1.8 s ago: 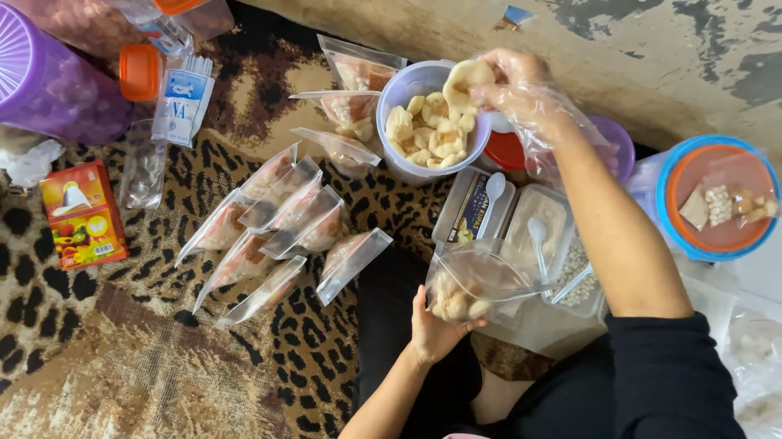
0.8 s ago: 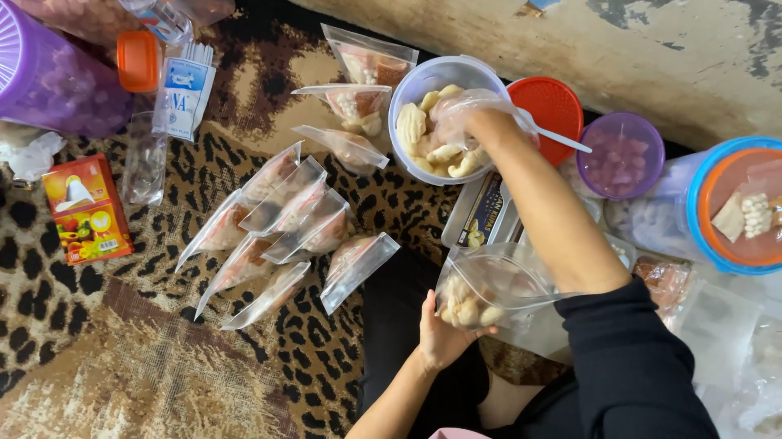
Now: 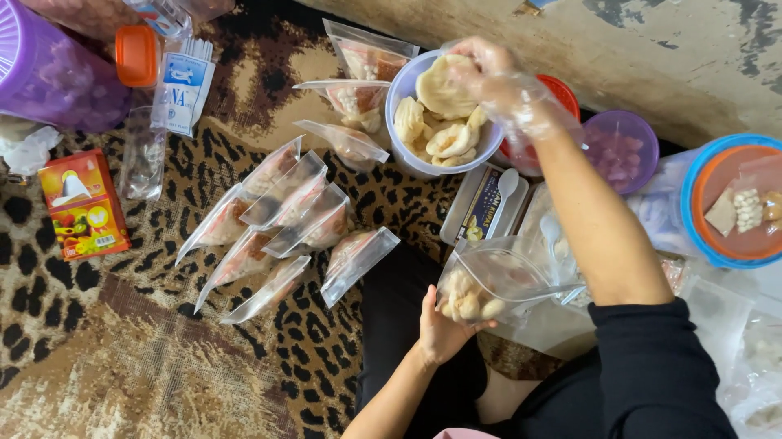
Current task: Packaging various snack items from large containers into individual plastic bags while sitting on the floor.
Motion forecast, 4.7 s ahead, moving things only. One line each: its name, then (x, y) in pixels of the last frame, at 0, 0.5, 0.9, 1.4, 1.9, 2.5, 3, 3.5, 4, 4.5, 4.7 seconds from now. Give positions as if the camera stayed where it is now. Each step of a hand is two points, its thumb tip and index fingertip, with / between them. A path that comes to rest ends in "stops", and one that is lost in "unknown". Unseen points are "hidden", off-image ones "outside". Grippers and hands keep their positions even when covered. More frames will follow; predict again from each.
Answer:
clear plastic zip pouch of snacks: (481, 288) (483, 289) (482, 287) (488, 293) (528, 341) (553, 400) (536, 400) (547, 433) (546, 427) (528, 396) (535, 404)
large round pale cracker: (445, 85) (466, 95) (474, 118) (590, 227) (640, 410) outside (565, 436) (544, 433) (539, 430) (535, 403) (541, 411)
left hand: (435, 284)/(480, 274) (435, 284)/(480, 275) (437, 285)/(479, 276) (437, 294)/(481, 288) (470, 338)/(512, 337) (478, 350)/(500, 345) (473, 350)/(492, 340) (486, 366)/(544, 344) (482, 363)/(544, 337) (466, 343)/(516, 320) (469, 352)/(523, 325)
right hand: (448, 71)/(446, 66) (475, 76)/(474, 66) (486, 100)/(485, 86) (637, 210)/(637, 192) (667, 399)/(677, 400) outside outside outside outside outside outside

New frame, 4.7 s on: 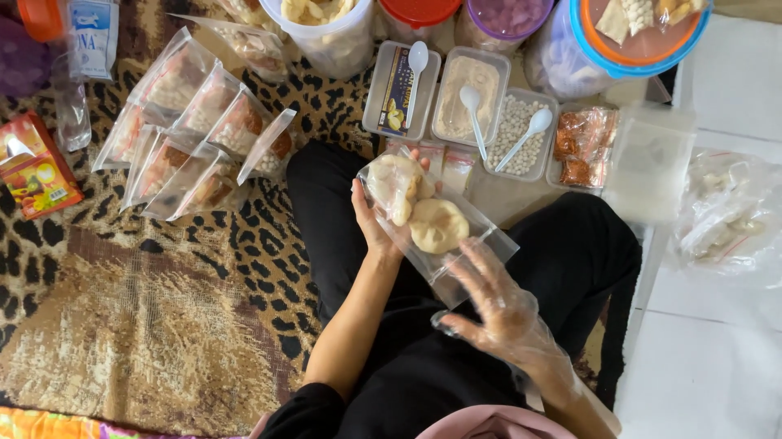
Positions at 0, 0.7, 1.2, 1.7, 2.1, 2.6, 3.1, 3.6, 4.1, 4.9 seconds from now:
clear plastic zip pouch of snacks: (431, 222) (430, 223) (423, 218) (395, 194) stops
large round pale cracker: (437, 227) (428, 240) (423, 227) (396, 199) (399, 194) (398, 193) (397, 193) (395, 198) stops
round orange lid: (641, 22) (641, 22) (641, 22) (641, 22) outside outside outside outside outside outside
small bag of golden snacks: (676, 9) (676, 9) (676, 9) (676, 9) outside outside outside outside outside outside
small bag of white balls and seasoning: (628, 16) (628, 16) (628, 16) (628, 16) outside outside outside outside outside outside
left hand: (355, 180)/(410, 151) (371, 180)/(412, 157) (365, 169)/(409, 149) (339, 139)/(401, 122) (340, 133)/(393, 116) (338, 133)/(396, 117) (336, 134)/(392, 117) (334, 137)/(389, 117) (332, 128)/(389, 119) (336, 131)/(396, 121)
right hand: (440, 314)/(451, 261) (417, 288)/(421, 246) (428, 303)/(429, 261) (629, 78)/(622, 53) (610, 36)/(619, 27) (628, 23)/(635, 27) (638, 27)/(642, 31) outside (298, 7)/(302, 7) outside

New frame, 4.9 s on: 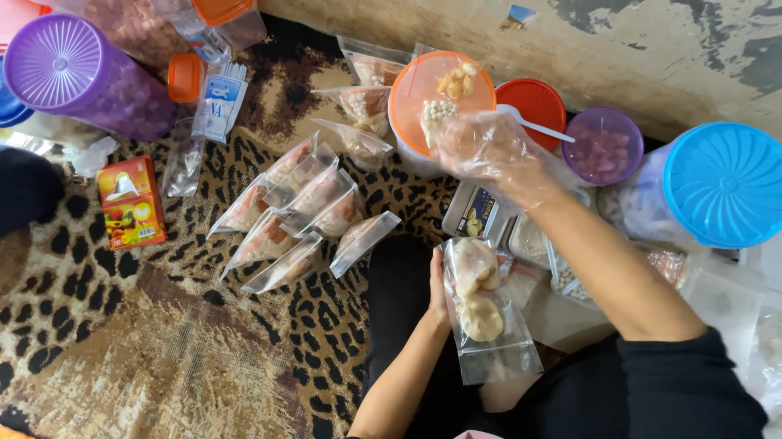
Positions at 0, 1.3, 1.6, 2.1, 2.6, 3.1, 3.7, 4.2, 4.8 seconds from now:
clear plastic zip pouch of snacks: (484, 310) (487, 304) (485, 306) (480, 311) (481, 317) (524, 343) (544, 364) (530, 359) (541, 365)
large round pale cracker: (480, 320) (485, 313) (484, 314) (481, 318) (482, 322) (523, 349) (522, 351) (529, 364) (526, 365)
small bag of golden snacks: (457, 80) (462, 73) (521, 93) (591, 277) (622, 359) (633, 436) outside (586, 428) (564, 382)
left hand: (434, 242)/(490, 242) (443, 242)/(494, 242) (440, 245)/(493, 246) (439, 251)/(483, 252) (440, 263)/(484, 259) (469, 277)/(531, 284) (478, 288)/(504, 277) (484, 299)/(524, 285) (488, 302)/(534, 302)
right hand: (430, 134)/(433, 122) (452, 93)/(457, 83) (509, 106)/(527, 75) (577, 285)/(588, 275) (619, 356)/(632, 340) outside outside/(583, 428) outside outside/(573, 403)

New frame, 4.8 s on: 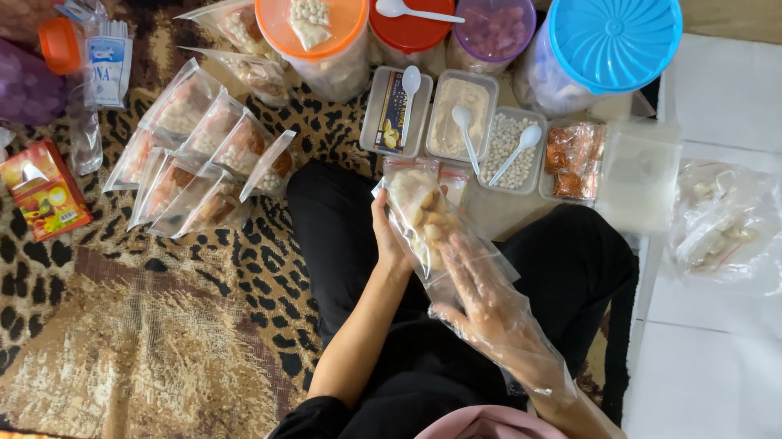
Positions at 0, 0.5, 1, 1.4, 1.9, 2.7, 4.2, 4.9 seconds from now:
small bag of golden snacks: (437, 229) (431, 225) (427, 220) (430, 223) (423, 219) (423, 219) (434, 217) (441, 225)
left hand: (383, 188)/(430, 180) (373, 184)/(415, 173) (368, 184)/(411, 172) (373, 172)/(413, 169) (365, 181)/(408, 164) (362, 165)/(397, 159) (377, 169)/(418, 165) (385, 177)/(426, 176)
right hand: (434, 310)/(448, 246) (449, 301)/(451, 286) (433, 297)/(450, 257) (426, 282)/(444, 246) (446, 297)/(448, 267) (440, 290)/(445, 266) (441, 288)/(453, 252) (445, 271)/(448, 239)

